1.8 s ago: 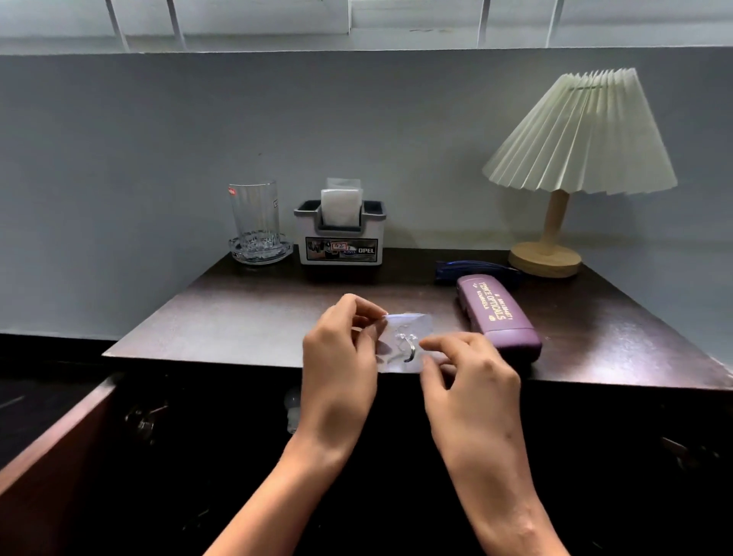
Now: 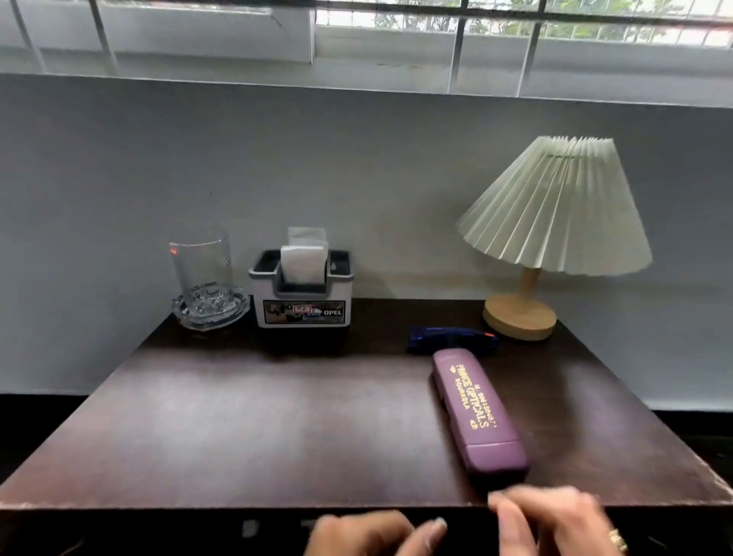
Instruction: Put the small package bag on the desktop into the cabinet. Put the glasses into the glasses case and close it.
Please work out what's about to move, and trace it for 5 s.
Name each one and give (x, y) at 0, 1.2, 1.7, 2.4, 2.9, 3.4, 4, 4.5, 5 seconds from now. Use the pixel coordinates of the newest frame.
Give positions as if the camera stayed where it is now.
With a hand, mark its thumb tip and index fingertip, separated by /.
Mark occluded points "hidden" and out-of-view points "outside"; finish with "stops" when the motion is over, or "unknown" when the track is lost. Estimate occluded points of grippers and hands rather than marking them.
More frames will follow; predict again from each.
purple glasses case: (478, 413) (386, 381) (381, 376) (389, 371) (399, 365) (376, 346) (376, 345) (372, 337) (371, 334)
blue-framed glasses: (452, 340) (452, 340) (452, 340) (452, 340) (452, 340) (452, 340) (456, 285) (360, 347) (356, 355)
left hand: (459, 539)/outside (378, 406)/(367, 365) (372, 388)/(362, 359) (370, 406)/(369, 354) (371, 402)/(356, 300) (356, 387)/(332, 295) (352, 385)/(332, 296) (354, 385)/(328, 299) (352, 379)/(327, 299)
right hand: (450, 463)/(442, 490) (402, 409)/(392, 367) (402, 390)/(392, 357) (403, 378)/(385, 340) (416, 314)/(403, 314) (467, 331)/(454, 298) (477, 297)/(470, 283) (394, 336)/(373, 317) (387, 349)/(363, 334)

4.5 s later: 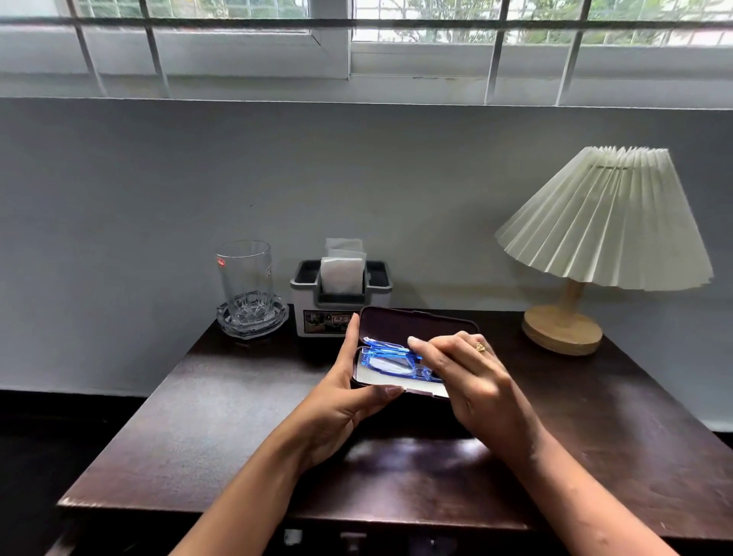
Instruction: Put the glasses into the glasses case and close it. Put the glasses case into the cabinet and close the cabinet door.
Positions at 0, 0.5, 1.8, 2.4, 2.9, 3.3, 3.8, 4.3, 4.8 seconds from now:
purple glasses case: (415, 351) (413, 348) (411, 349) (407, 357) (408, 359) (408, 359) (418, 381) (425, 407) outside
left hand: (398, 399)/(369, 312) (395, 393)/(368, 311) (388, 369)/(362, 315) (378, 350)/(364, 325) (379, 353)/(367, 327) (380, 352)/(367, 327) (375, 349)/(372, 341) (426, 410)/(396, 363) outside/(441, 530)
right hand: (439, 351)/(417, 331) (431, 364)/(405, 348) (476, 328)/(453, 319) (441, 347)/(424, 331) (438, 358)/(426, 339) (434, 359)/(426, 340) (430, 370)/(412, 345) (430, 397)/(423, 370) outside/(480, 526)

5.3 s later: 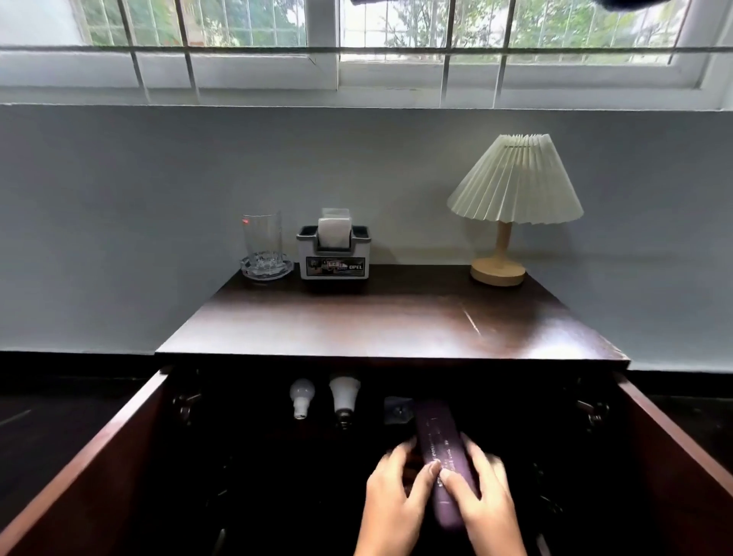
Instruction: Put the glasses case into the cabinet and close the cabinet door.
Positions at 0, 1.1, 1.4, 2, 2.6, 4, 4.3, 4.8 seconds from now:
purple glasses case: (444, 461) (450, 411) (449, 413) (452, 421) (452, 421) (452, 421) hidden hidden
dark wooden cabinet door: (97, 487) (97, 487) (97, 487) (97, 487) (97, 487) (257, 525) (277, 502) (286, 470)
dark wooden cabinet door: (676, 481) (676, 481) (676, 481) (676, 481) outside outside outside (515, 505)
left hand: (448, 473)/(440, 432) (448, 403)/(449, 405) (441, 408)/(444, 396) (420, 489)/(412, 453) (221, 521)/(205, 437) (350, 528)/(317, 475) (370, 492)/(356, 430) (388, 437)/(379, 386)
right hand: (432, 473)/(445, 418) (448, 405)/(447, 400) (451, 405)/(460, 395) (476, 473)/(472, 449) outside/(673, 502) outside/(544, 512) (456, 516)/(462, 446) (407, 429)/(410, 382)

